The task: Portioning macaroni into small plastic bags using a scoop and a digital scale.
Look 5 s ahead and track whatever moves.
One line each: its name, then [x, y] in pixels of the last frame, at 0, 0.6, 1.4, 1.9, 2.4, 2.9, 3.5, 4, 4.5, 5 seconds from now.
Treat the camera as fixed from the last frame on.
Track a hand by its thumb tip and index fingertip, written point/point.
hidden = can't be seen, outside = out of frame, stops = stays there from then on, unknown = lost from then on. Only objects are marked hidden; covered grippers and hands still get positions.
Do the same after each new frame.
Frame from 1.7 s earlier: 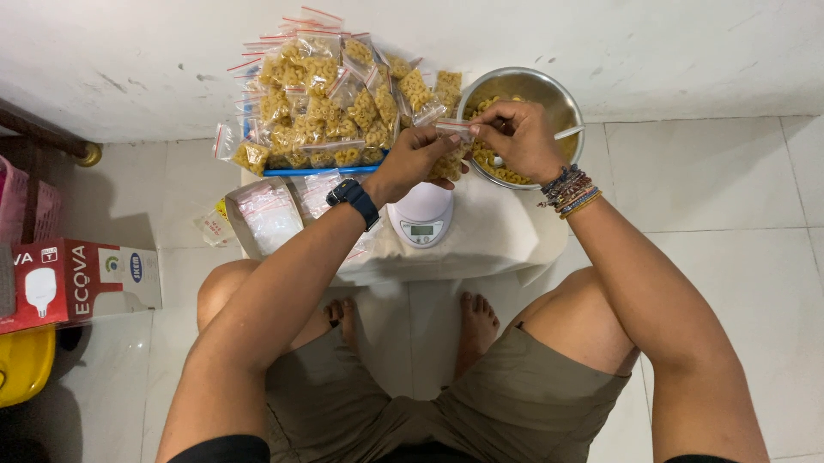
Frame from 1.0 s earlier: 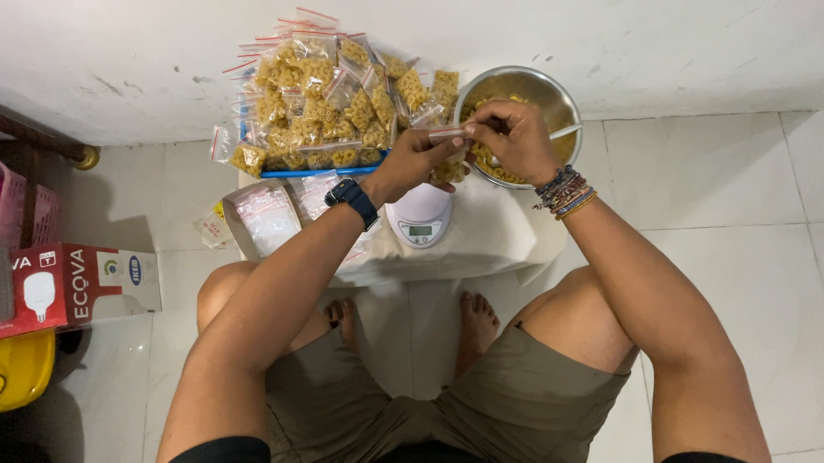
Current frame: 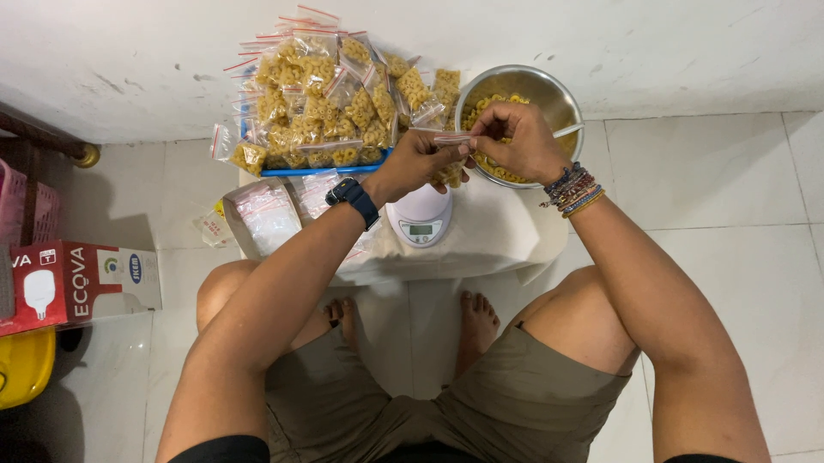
small zip bag of macaroni: [451, 162] [452, 168] [454, 173] [453, 176] [453, 178] [449, 168] [452, 80] [436, 89] [425, 97] [438, 95]
left hand: [464, 150]/[472, 139] [471, 157]/[478, 150] [469, 163]/[475, 166] [469, 167]/[474, 170] [466, 173]/[472, 174] [467, 163]/[469, 161] [392, 155]/[381, 148] [366, 197]/[367, 192] [378, 179]/[384, 177] [442, 141]/[438, 129]
right hand: [475, 143]/[476, 135] [471, 144]/[472, 143] [462, 151]/[463, 146] [458, 154]/[457, 151] [451, 153]/[451, 154] [463, 149]/[463, 145] [463, 80]/[462, 78] [442, 98]/[441, 109] [447, 104]/[441, 85] [456, 140]/[457, 135]

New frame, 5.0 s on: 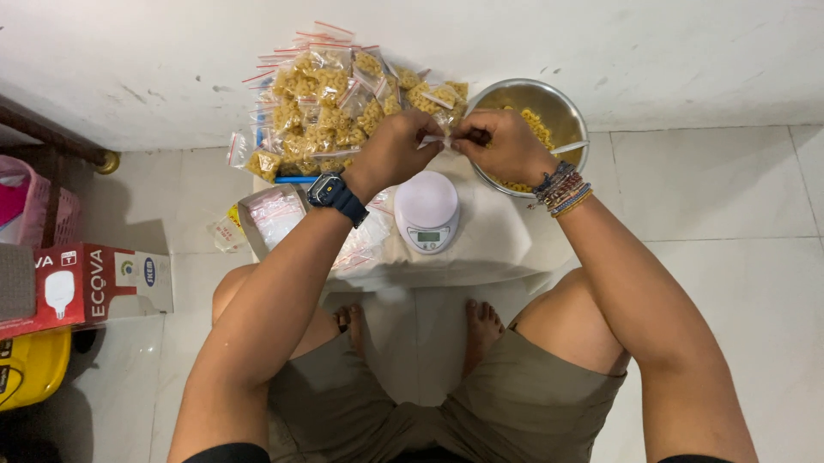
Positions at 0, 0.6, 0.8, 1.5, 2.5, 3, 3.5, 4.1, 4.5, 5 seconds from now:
small zip bag of macaroni: [447, 139] [487, 137] [497, 146] [500, 150] [515, 139] [508, 130] [504, 135] [504, 135] [501, 142] [502, 153]
metal spoon: [558, 150] [558, 150] [558, 150] [558, 150] [558, 150] [539, 159] [551, 139] [552, 149] [577, 132] [578, 125]
left hand: [442, 147]/[438, 136] [480, 139]/[477, 135] [487, 147]/[488, 142] [505, 173]/[505, 115] [527, 151]/[524, 122] [523, 142]/[516, 108] [513, 146]/[511, 112] [516, 149]/[511, 117] [508, 155]/[502, 128] [513, 166]/[506, 136]
right hand: [455, 146]/[456, 141] [500, 138]/[498, 123] [509, 143]/[503, 136] [521, 144]/[511, 141] [555, 123]/[544, 115] [546, 163]/[546, 164] [545, 142]/[545, 146] [556, 156]/[553, 150] [587, 141]/[585, 137] [573, 138]/[570, 134]

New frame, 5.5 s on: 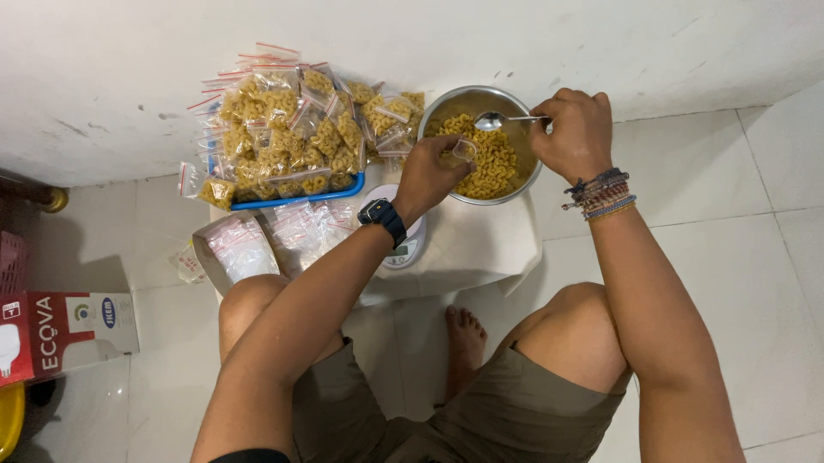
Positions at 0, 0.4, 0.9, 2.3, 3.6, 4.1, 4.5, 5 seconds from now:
metal spoon: [510, 120] [502, 149] [497, 167] [517, 115] [518, 151] [500, 135] [506, 111] [495, 166]
right hand: [539, 123]/[533, 118] [512, 162]/[514, 155] [510, 160]/[509, 159] [548, 113]/[542, 113] [540, 138]/[542, 142] [519, 128]/[517, 131] [538, 106]/[532, 108] [506, 163]/[505, 162]

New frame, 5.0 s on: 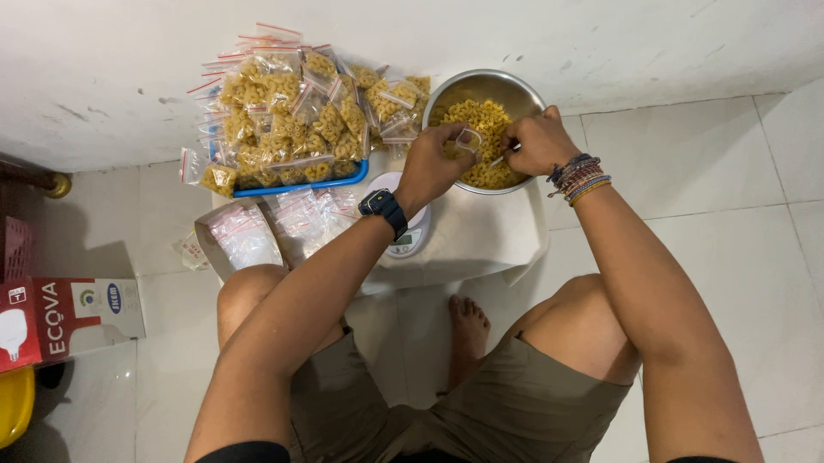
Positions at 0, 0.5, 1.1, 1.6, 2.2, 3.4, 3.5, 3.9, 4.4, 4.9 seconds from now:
small zip bag of macaroni: [466, 143] [465, 143] [468, 147] [461, 147] [453, 129] [460, 138] [459, 140] [461, 140] [460, 127] [472, 140]
metal spoon: [501, 157] [505, 156] [523, 129] [491, 128] [511, 125] [520, 119] [515, 120] [513, 123] [504, 146] [506, 145]
left hand: [475, 158]/[469, 134] [479, 157]/[469, 135] [473, 163]/[469, 135] [473, 163]/[467, 129] [462, 130]/[460, 105] [468, 156]/[458, 119] [469, 157]/[461, 121] [469, 158]/[461, 120] [474, 128]/[465, 104] [480, 133]/[480, 117]
right hand: [512, 154]/[511, 154] [514, 146]/[517, 146] [553, 116]/[551, 118] [518, 119]/[515, 119] [543, 121]/[537, 121] [549, 110]/[545, 108] [538, 115]/[535, 116] [541, 117]/[539, 115] [532, 143]/[533, 140] [510, 124]/[506, 109]

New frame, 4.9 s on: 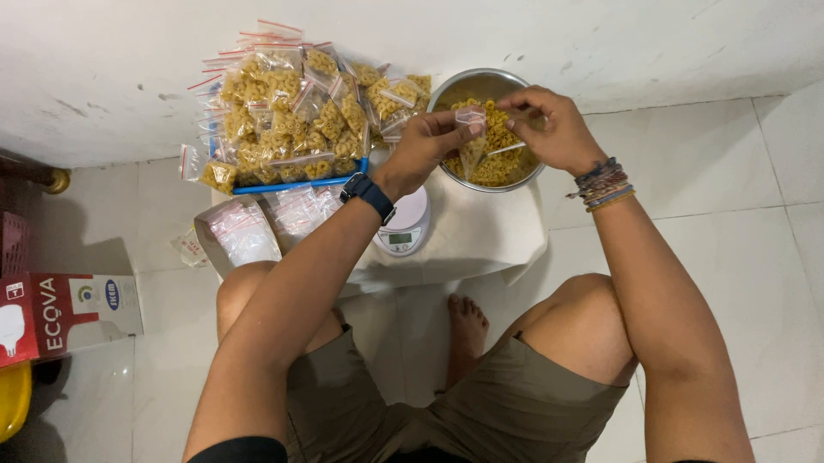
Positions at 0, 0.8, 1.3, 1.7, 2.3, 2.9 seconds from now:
small zip bag of macaroni: [471, 139] [481, 132] [462, 139] [413, 168] [397, 192] [394, 197]
left hand: [480, 132]/[479, 116] [477, 164]/[483, 144] [463, 154]/[454, 149] [416, 172]/[403, 163] [400, 195]/[384, 176] [399, 187]/[373, 163]
right hand: [509, 124]/[506, 108] [494, 125]/[494, 114] [471, 124]/[472, 117] [421, 141]/[423, 140] [402, 161]/[404, 165] [389, 166]/[402, 168]

